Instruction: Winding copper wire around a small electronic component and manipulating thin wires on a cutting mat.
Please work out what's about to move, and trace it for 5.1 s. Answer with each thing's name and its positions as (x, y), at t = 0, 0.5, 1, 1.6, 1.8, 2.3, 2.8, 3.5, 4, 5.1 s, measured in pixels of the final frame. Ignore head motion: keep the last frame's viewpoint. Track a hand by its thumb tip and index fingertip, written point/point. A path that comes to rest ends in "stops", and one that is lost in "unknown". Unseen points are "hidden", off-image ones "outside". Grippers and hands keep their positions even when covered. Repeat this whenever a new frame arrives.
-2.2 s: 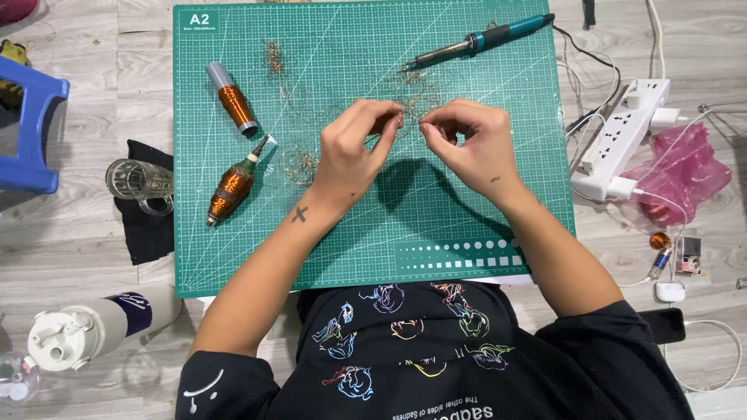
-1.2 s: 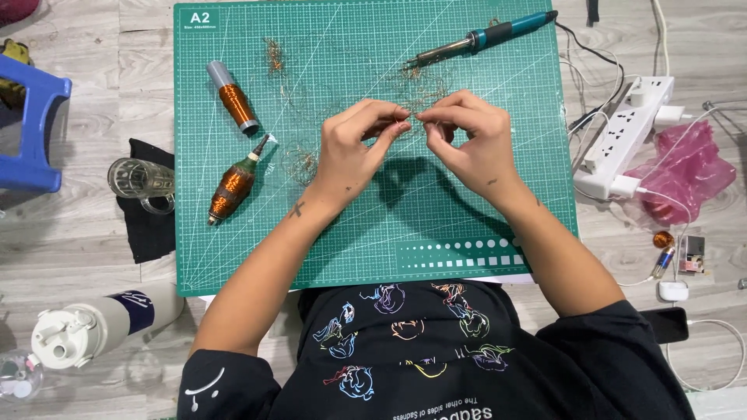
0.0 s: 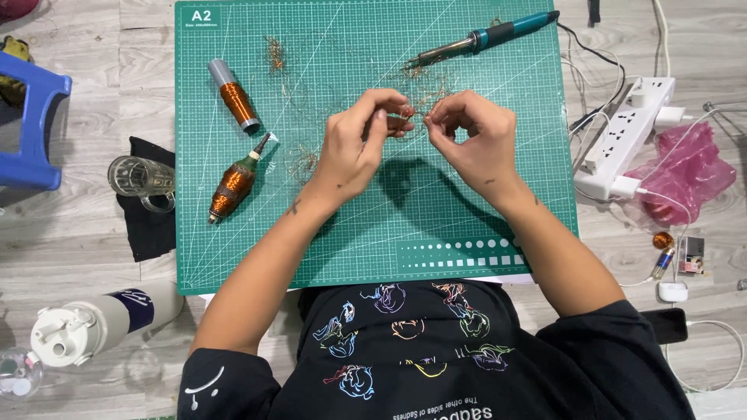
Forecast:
twisted bundle of thin copper wire: (420, 115) (416, 117) (413, 117) (416, 117) (408, 121) (408, 134) (408, 138) (410, 127) (413, 127) (409, 133)
left hand: (381, 108)/(407, 99) (401, 117)/(407, 106) (391, 111)/(399, 107) (395, 109)/(403, 105) (398, 116)/(399, 113) (397, 120)/(396, 108) (380, 103)/(381, 73) (375, 114)/(377, 100) (395, 140)/(412, 115) (390, 138)/(392, 137)
right hand: (432, 115)/(435, 120) (429, 119)/(433, 120) (428, 121)/(433, 120) (428, 122)/(435, 122) (445, 124)/(442, 121) (415, 140)/(414, 128) (429, 143)/(425, 140) (439, 126)/(437, 121) (444, 120)/(441, 115) (488, 123)/(489, 103)

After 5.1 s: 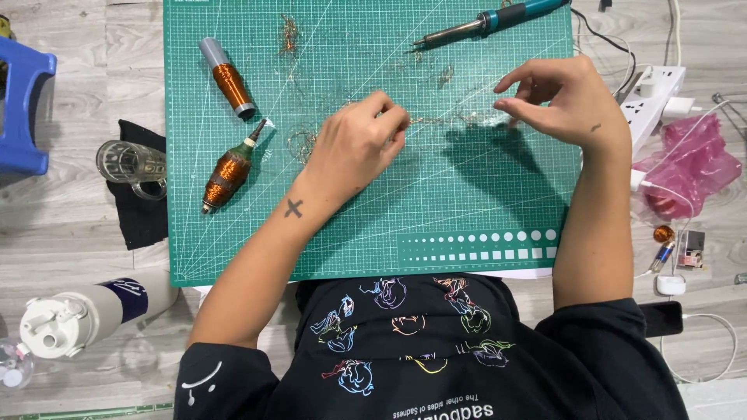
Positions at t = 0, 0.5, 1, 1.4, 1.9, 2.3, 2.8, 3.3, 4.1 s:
left hand: (394, 126)/(397, 124) (395, 131)/(396, 135) (398, 122)/(397, 122) (401, 125)/(395, 129) (402, 136)/(400, 138) (413, 142)/(412, 135) (410, 133)/(409, 122) (415, 140)/(416, 122) (411, 130)/(408, 126)
right hand: (498, 111)/(500, 90) (414, 164)/(426, 132) (430, 124)/(430, 116) (430, 118)/(431, 116) (430, 115)/(432, 117) (431, 114)/(432, 115) (432, 116)/(432, 117) (429, 121)/(430, 117) (422, 137)/(425, 121)

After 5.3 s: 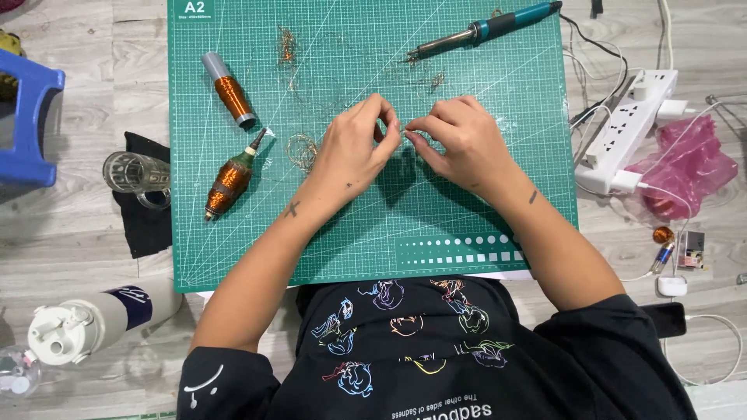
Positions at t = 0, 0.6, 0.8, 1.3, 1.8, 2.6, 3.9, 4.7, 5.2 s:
twisted bundle of thin copper wire: (403, 131) (400, 137) (400, 135) (402, 138) (401, 140) (408, 134) (405, 110) (413, 141) (416, 146)
left hand: (393, 123)/(393, 125) (390, 137)/(393, 139) (389, 133)/(391, 137) (392, 136)/(393, 136) (388, 118)/(397, 114) (399, 130)/(399, 132) (392, 119)/(405, 111) (400, 148)/(405, 127) (403, 144)/(412, 134)
right hand: (414, 128)/(412, 126) (405, 139)/(408, 135) (405, 139)/(408, 135) (409, 139)/(411, 135) (406, 143)/(411, 140) (413, 138)/(422, 137) (410, 121)/(402, 101) (433, 108)/(423, 114) (502, 102)/(482, 106)

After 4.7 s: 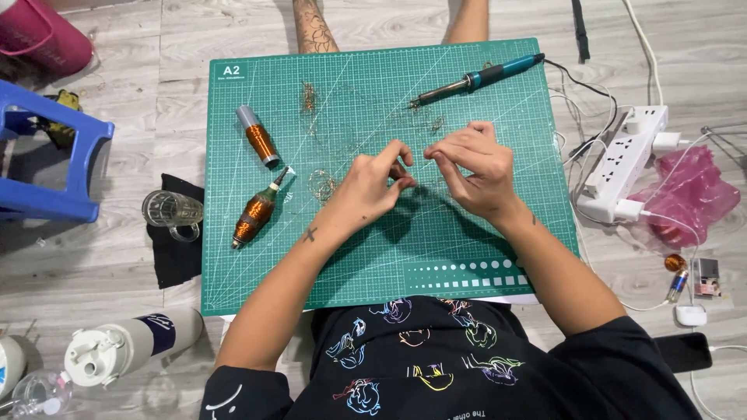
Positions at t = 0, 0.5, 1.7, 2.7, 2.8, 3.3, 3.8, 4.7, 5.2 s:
twisted bundle of thin copper wire: (418, 177) (422, 182) (422, 157) (420, 161) (420, 161) (422, 160) (419, 161) (416, 166) (413, 178)
left hand: (407, 184)/(411, 165) (410, 180)/(417, 171) (413, 171)/(415, 151) (407, 165)/(414, 162) (407, 166)/(413, 163) (414, 178)/(416, 177) (408, 174)/(416, 171) (404, 159)/(414, 151) (398, 166)/(412, 151)
right hand: (433, 149)/(425, 154) (492, 142)/(476, 146) (429, 155)/(424, 150) (432, 157)/(430, 164) (434, 154)/(432, 163) (434, 149)/(432, 156) (430, 155)/(432, 166) (421, 165)/(428, 170) (413, 175)/(423, 179)

